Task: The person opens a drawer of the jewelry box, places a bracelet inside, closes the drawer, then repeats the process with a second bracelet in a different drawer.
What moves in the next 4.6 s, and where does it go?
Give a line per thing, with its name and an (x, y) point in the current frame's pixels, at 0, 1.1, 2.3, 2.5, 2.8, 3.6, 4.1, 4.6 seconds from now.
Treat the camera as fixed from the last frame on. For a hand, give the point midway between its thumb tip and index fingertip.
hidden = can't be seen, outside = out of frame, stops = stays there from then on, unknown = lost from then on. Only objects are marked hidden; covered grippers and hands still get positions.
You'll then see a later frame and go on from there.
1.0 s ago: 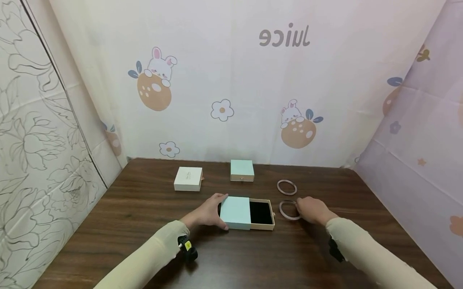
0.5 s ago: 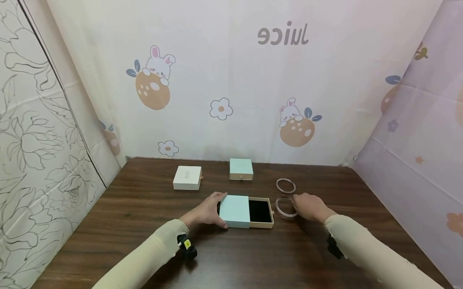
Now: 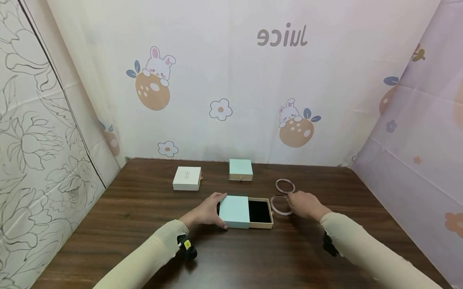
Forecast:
pale pink bangle bracelet: (282, 205) (270, 208) (260, 211) (259, 211) (259, 210) stops
right hand: (297, 205) (287, 206) (278, 208) (277, 208) (276, 207) (273, 208) (273, 208) (279, 204)

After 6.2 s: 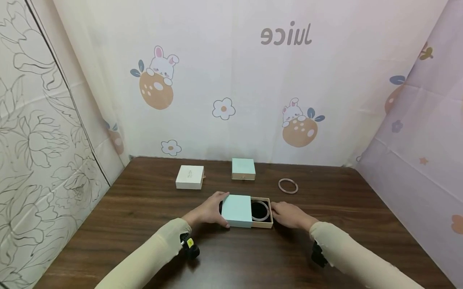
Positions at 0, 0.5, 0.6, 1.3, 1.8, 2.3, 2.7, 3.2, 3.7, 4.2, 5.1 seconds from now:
right hand: (278, 214) (276, 214) (275, 214) (273, 214) (271, 214) (270, 214) (269, 213) (265, 212) (261, 213) stops

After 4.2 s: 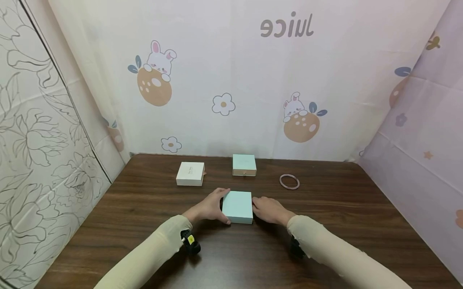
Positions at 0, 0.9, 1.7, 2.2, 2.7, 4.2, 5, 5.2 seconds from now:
light blue drawer jewelry box: (237, 207) (237, 207) (236, 206) (236, 205) (239, 205) (270, 178) (275, 158) (275, 157)
left hand: (237, 205) (237, 206) (233, 213) (233, 212) (235, 209) (262, 172) (273, 157) (273, 156)
right hand: (260, 209) (261, 206) (254, 200) (256, 199) (263, 203) (290, 190) (294, 170) (294, 170)

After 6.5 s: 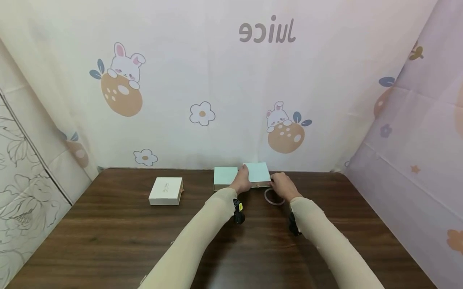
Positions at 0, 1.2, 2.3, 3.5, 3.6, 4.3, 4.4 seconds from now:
left hand: (254, 174) (255, 172) (179, 184) (168, 192) stops
right hand: (276, 185) (277, 187) (225, 189) (185, 200) stops

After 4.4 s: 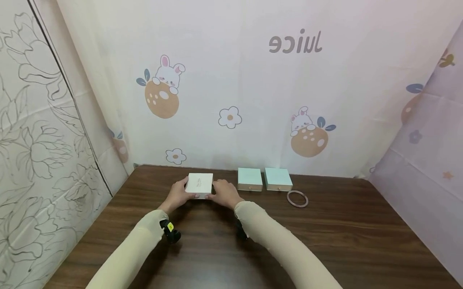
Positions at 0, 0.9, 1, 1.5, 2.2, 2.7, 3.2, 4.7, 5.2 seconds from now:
white drawer jewelry box: (199, 185) (218, 191) (221, 192) (235, 201) (245, 216) (245, 221) stops
left hand: (200, 186) (219, 190) (222, 192) (233, 200) (241, 216) (241, 222) (242, 223) stops
right hand: (215, 195) (235, 201) (237, 202) (251, 211) (262, 227) (262, 232) (262, 232) (268, 225) (269, 224)

